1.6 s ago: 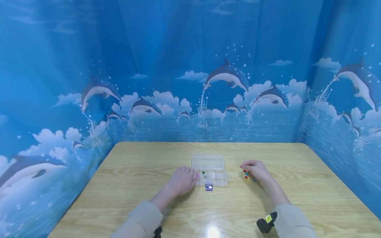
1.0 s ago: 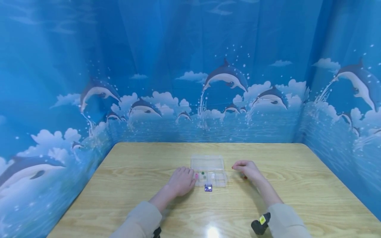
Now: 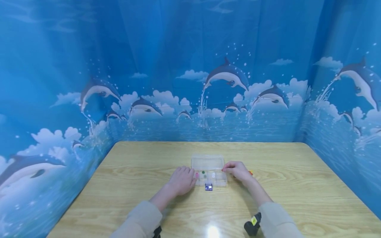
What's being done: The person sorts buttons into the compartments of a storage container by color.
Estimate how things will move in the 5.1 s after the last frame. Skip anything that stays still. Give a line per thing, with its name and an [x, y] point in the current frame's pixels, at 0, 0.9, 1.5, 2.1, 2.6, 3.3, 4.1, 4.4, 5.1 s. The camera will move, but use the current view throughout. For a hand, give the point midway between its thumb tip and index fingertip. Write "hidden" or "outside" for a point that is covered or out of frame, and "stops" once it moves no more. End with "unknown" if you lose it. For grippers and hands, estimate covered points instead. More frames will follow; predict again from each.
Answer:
orange button: hidden hidden [252, 174] [252, 174] [252, 174] [251, 174] [252, 173] [251, 172] [243, 167]
right hand: [223, 170] [237, 166] [248, 164] [254, 170] [253, 174] [252, 175] [253, 174] [252, 173] [243, 169]

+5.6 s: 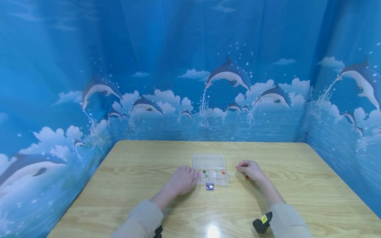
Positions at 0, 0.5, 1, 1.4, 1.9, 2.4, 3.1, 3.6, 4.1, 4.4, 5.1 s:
orange button: [236, 167] [230, 167] [224, 169] [220, 173] stops
right hand: [237, 168] [230, 168] [224, 169] [223, 170] [230, 167] [242, 165] [251, 164] [252, 167] [250, 171] stops

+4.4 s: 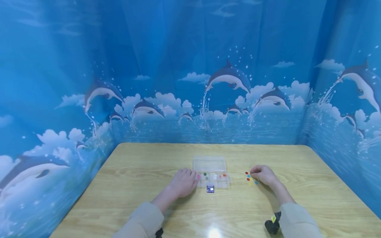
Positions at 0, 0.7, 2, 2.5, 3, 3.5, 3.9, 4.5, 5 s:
orange button: [251, 174] [252, 175] [241, 163] [229, 166] [224, 169] [222, 171] [223, 172] [221, 178] [221, 178]
right hand: [251, 174] [252, 174] [240, 163] [230, 166] [224, 170] [222, 171] [223, 171] [232, 168] [244, 165]

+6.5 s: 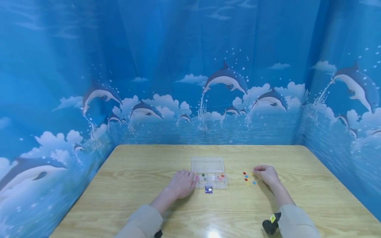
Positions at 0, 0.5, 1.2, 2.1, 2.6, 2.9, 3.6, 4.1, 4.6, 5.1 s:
yellow button: [252, 175] [252, 175] [252, 175] [253, 174] [252, 173] [251, 172] [242, 170] [236, 171] [230, 174] [226, 176]
right hand: [254, 171] [253, 173] [253, 175] [254, 173] [252, 172] [250, 172] [242, 170] [236, 171] [230, 174] [226, 177]

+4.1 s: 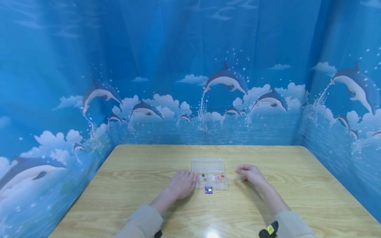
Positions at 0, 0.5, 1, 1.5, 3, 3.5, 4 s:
yellow button: [236, 172] [230, 174] [226, 176] [226, 175] [223, 185] stops
right hand: [236, 171] [230, 174] [226, 177] [227, 175] [250, 175] [249, 179] [249, 180]

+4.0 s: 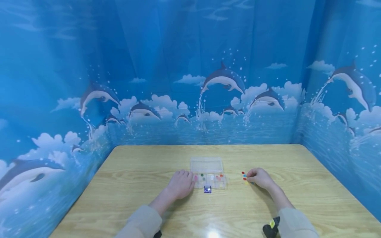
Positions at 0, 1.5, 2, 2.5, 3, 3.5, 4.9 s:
yellow button: [247, 178] [239, 170] [231, 172] [226, 175] [223, 176] [222, 183] [222, 183]
right hand: [247, 179] [239, 169] [231, 172] [225, 175] [223, 176] [229, 174] [248, 177]

